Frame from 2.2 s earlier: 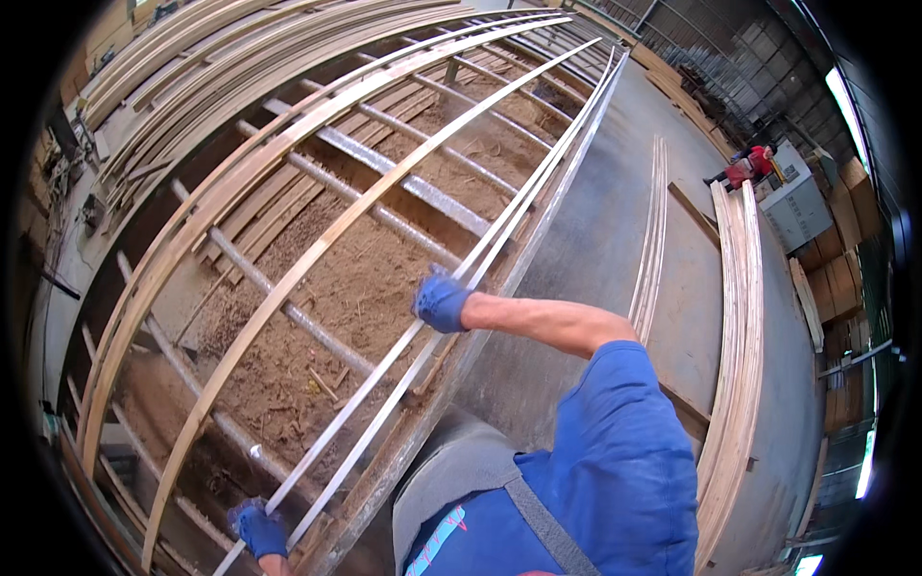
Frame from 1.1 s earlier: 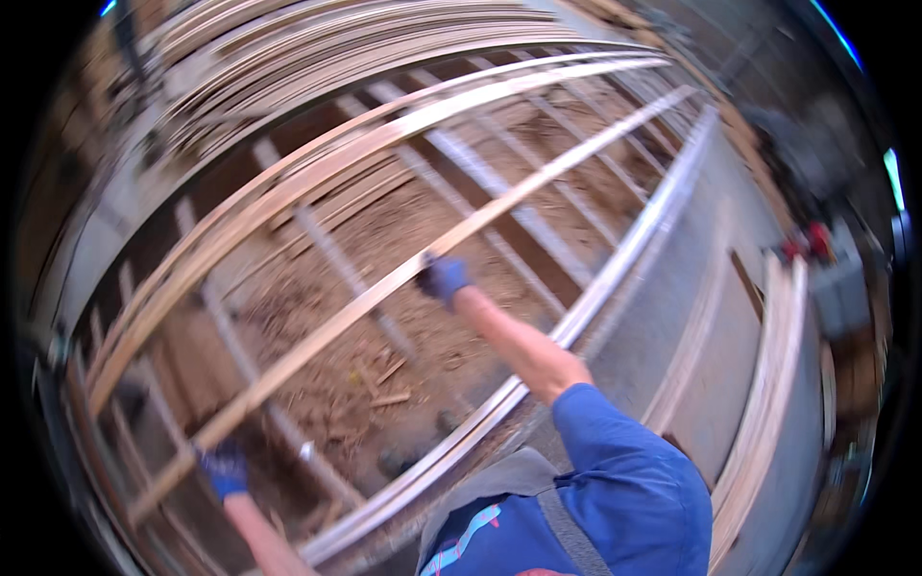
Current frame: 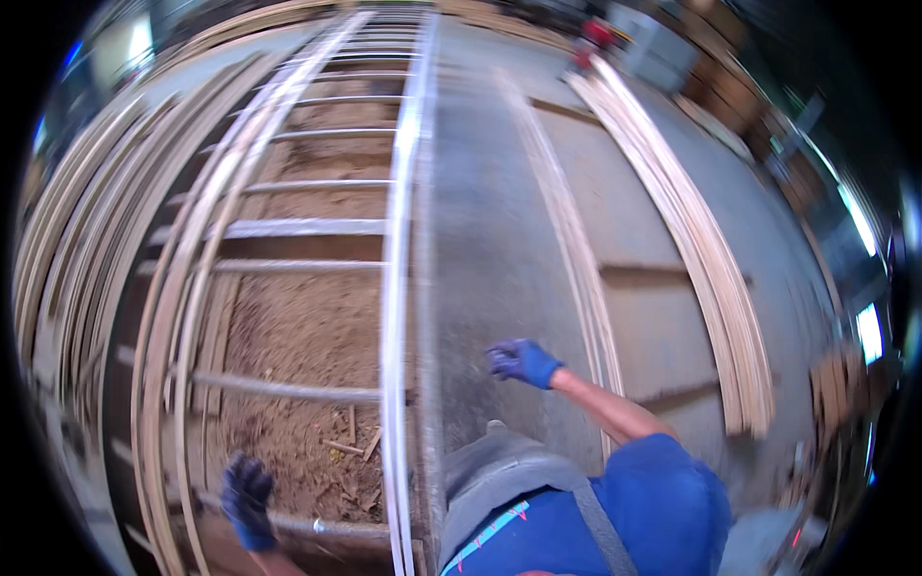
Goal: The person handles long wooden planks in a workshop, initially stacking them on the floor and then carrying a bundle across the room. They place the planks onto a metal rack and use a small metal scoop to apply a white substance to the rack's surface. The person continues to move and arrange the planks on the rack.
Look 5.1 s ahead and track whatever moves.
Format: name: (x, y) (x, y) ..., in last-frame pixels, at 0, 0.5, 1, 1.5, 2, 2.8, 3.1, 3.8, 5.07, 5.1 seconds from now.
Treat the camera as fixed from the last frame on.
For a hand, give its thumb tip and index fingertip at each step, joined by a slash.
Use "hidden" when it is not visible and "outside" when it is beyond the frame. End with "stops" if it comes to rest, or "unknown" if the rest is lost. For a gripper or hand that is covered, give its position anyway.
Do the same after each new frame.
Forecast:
bundle of long wooden planks: hidden hidden hidden hidden (735, 317) (735, 317) (735, 317) (735, 317) (761, 365) (763, 365)
left hand: (225, 470)/(237, 457) (515, 455)/(510, 456) (622, 413)/(618, 420) (735, 430)/(730, 433) (743, 416)/(738, 419) (761, 407)/(757, 412) (760, 404)/(756, 408) (776, 411)/(769, 417) stops
right hand: (495, 358)/(487, 357) (628, 474)/(624, 473) (679, 525)/(676, 525) (727, 521)/(722, 523) (745, 496)/(742, 498) (781, 440)/(780, 443) (783, 445)/(780, 448) (770, 433)/(770, 436) (770, 423)/(766, 426) (773, 422)/(769, 424)

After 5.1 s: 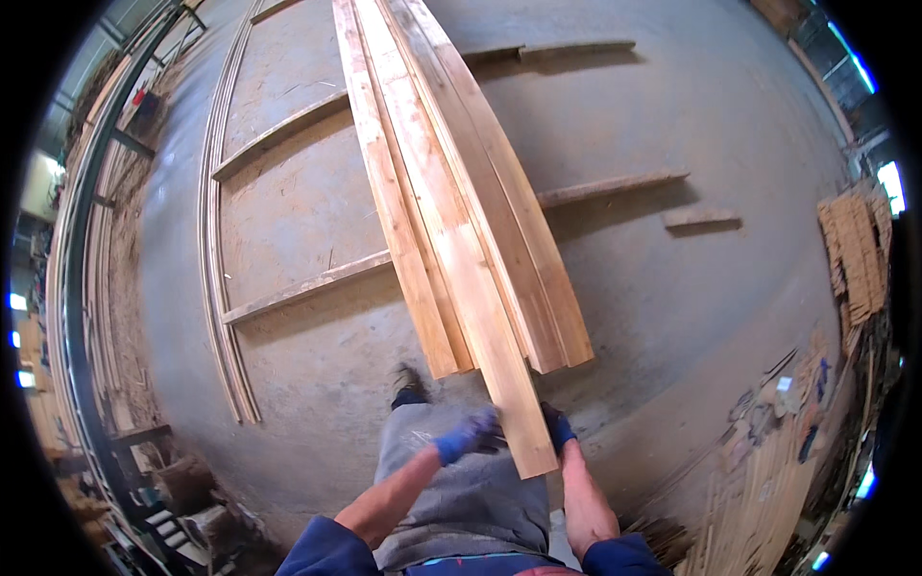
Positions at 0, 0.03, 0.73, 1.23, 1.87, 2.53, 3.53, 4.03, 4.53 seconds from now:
bundle of long wooden planks: (454, 238) (454, 239) (239, 238) (175, 245) (119, 298) (100, 346) (65, 349) (74, 367) (59, 411)
left hand: (489, 400)/(504, 413) (475, 392)/(497, 408) (265, 361)/(298, 365) (208, 399)/(226, 407) (166, 452)/(180, 455) (142, 472)/(153, 477) (84, 431)/(89, 432) (89, 436)/(91, 436) (69, 419)/(72, 424)
right hand: (543, 404)/(531, 406) (545, 407)/(533, 408) (334, 409)/(328, 415) (221, 290)/(214, 302) (150, 358)/(152, 349) (119, 356)/(123, 357) (75, 399)/(78, 406) (59, 399)/(57, 395) (68, 399)/(65, 399)

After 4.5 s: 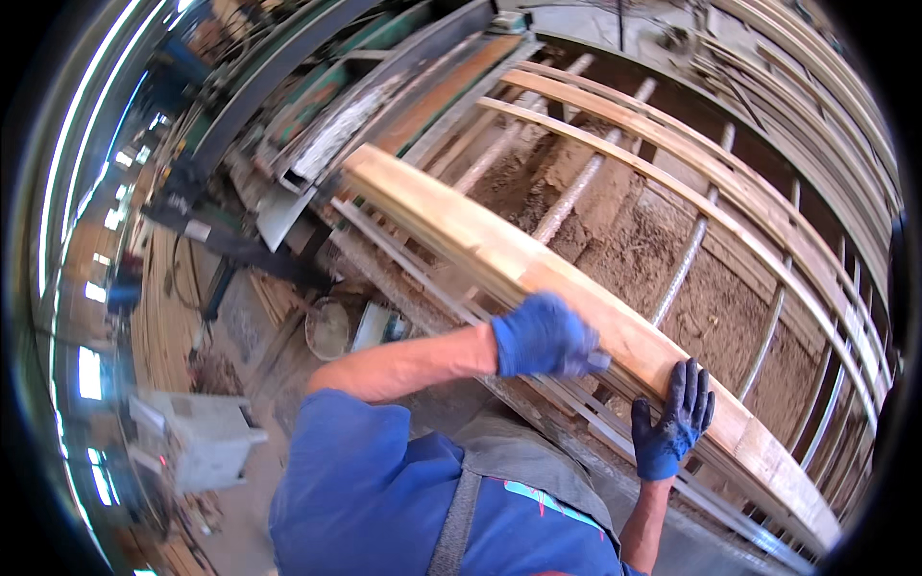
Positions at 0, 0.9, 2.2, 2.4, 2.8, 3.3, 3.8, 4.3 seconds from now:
bundle of long wooden planks: (655, 363) (643, 311) (548, 324) (535, 330) stops
pair of long wooden planks: hidden hidden (613, 314) (635, 293) (652, 311) (690, 350) (742, 489) (725, 470)
left hand: (596, 355)/(574, 342) (579, 299)/(587, 272) (480, 324)/(481, 300) (479, 293)/(479, 270) (531, 297)/(501, 276) (522, 240)/(526, 220) (363, 301)/(376, 273) (342, 342)/(354, 310)
right hand: (650, 401)/(685, 364) (710, 308)/(717, 317) (594, 317)/(599, 304) (616, 286)/(623, 278) (693, 321)/(700, 302) (655, 486)/(676, 472) (754, 552)/(776, 509) (692, 566)/(714, 532)

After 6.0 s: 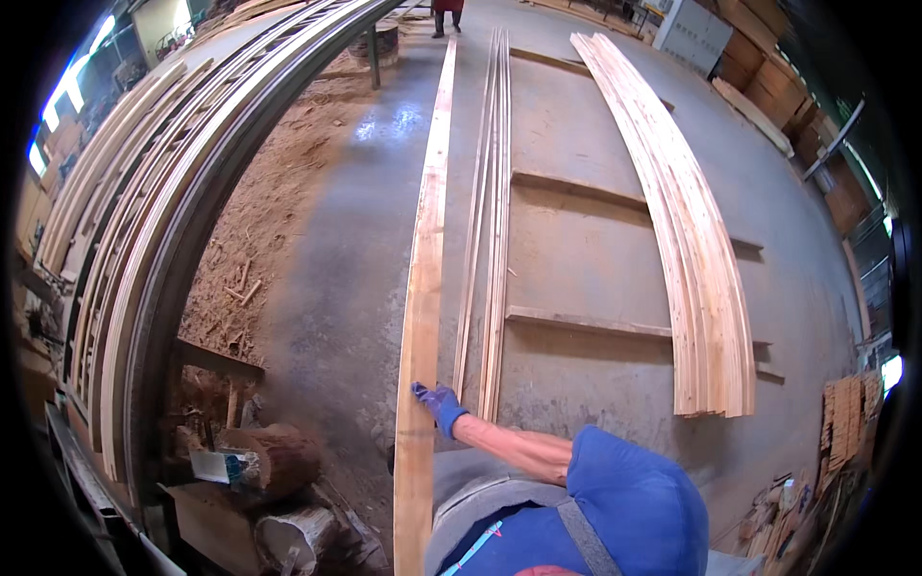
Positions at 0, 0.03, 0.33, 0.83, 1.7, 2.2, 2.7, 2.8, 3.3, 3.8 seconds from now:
long flat wooden plank: (426, 266) (431, 270) (459, 270) (488, 278) (519, 228) stops
long knotty wooden plank: hidden hidden hidden hidden hidden (700, 300) (700, 300) (700, 300) (727, 278) (674, 264)
left hand: outside outside outside (487, 531)/(469, 541) (602, 415)/(598, 417) (621, 385)/(617, 393) (658, 435)/(654, 443) (663, 442)/(658, 452) (708, 371)/(699, 381) (691, 356)/(674, 375)
right hand: (420, 384)/(425, 387) (425, 386)/(430, 391) (472, 382)/(470, 384) (509, 330)/(508, 336) (682, 451)/(679, 455) (710, 438)/(705, 440) (693, 418)/(687, 425) (694, 414)/(688, 423) (726, 399)/(719, 402) (701, 353)/(686, 360)

